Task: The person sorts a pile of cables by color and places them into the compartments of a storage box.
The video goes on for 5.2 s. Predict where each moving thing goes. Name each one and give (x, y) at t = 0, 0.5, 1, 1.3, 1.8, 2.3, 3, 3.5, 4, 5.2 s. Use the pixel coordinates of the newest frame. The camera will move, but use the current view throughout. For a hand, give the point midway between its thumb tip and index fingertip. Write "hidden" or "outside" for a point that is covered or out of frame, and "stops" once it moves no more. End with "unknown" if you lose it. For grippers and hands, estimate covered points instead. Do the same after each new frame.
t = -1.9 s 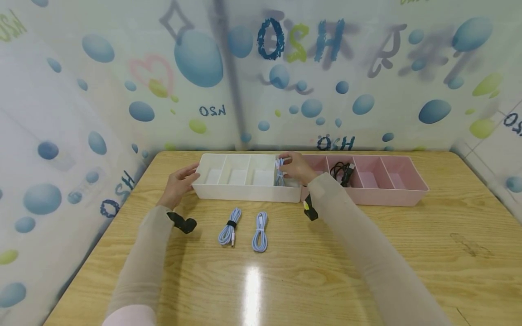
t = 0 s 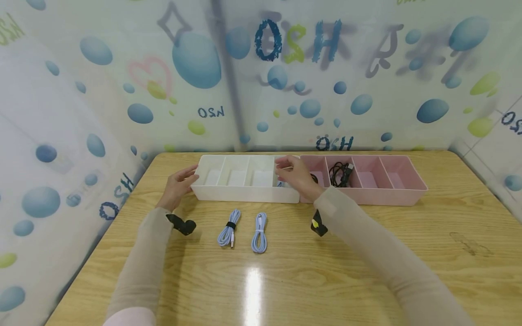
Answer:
right hand: (271, 166) (264, 175) (260, 185) (259, 192) (257, 207) (259, 215) (260, 220) (258, 218) (256, 219) (255, 223)

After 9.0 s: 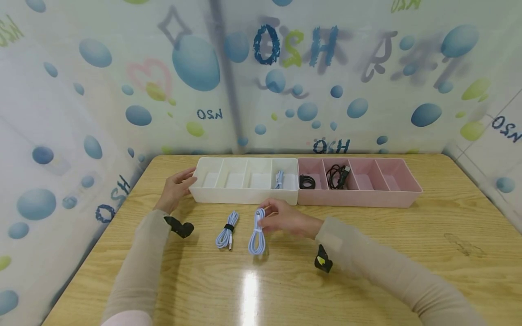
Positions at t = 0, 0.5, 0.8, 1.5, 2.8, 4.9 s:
light blue cable with white tie: (257, 231) (255, 227) (253, 223) (250, 210) (251, 192) (257, 167)
right hand: (253, 217) (250, 213) (249, 210) (245, 196) (246, 179) (253, 154)

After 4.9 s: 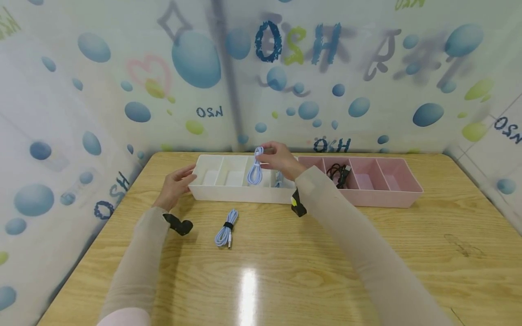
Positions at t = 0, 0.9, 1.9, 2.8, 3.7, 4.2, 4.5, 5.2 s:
light blue cable with white tie: (257, 166) (257, 168) (255, 170) (251, 174) stops
right hand: (253, 152) (253, 157) (250, 159) (244, 167) stops

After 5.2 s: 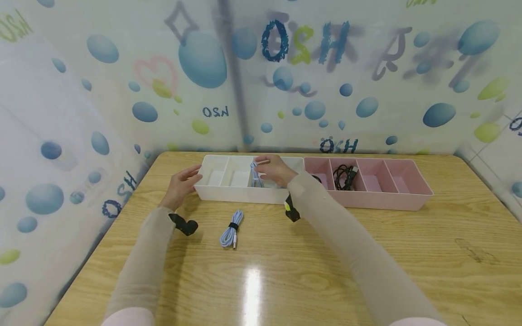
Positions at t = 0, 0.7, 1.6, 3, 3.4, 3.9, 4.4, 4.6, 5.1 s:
right hand: (250, 165) (250, 164) (246, 172) (235, 205) (234, 213) stops

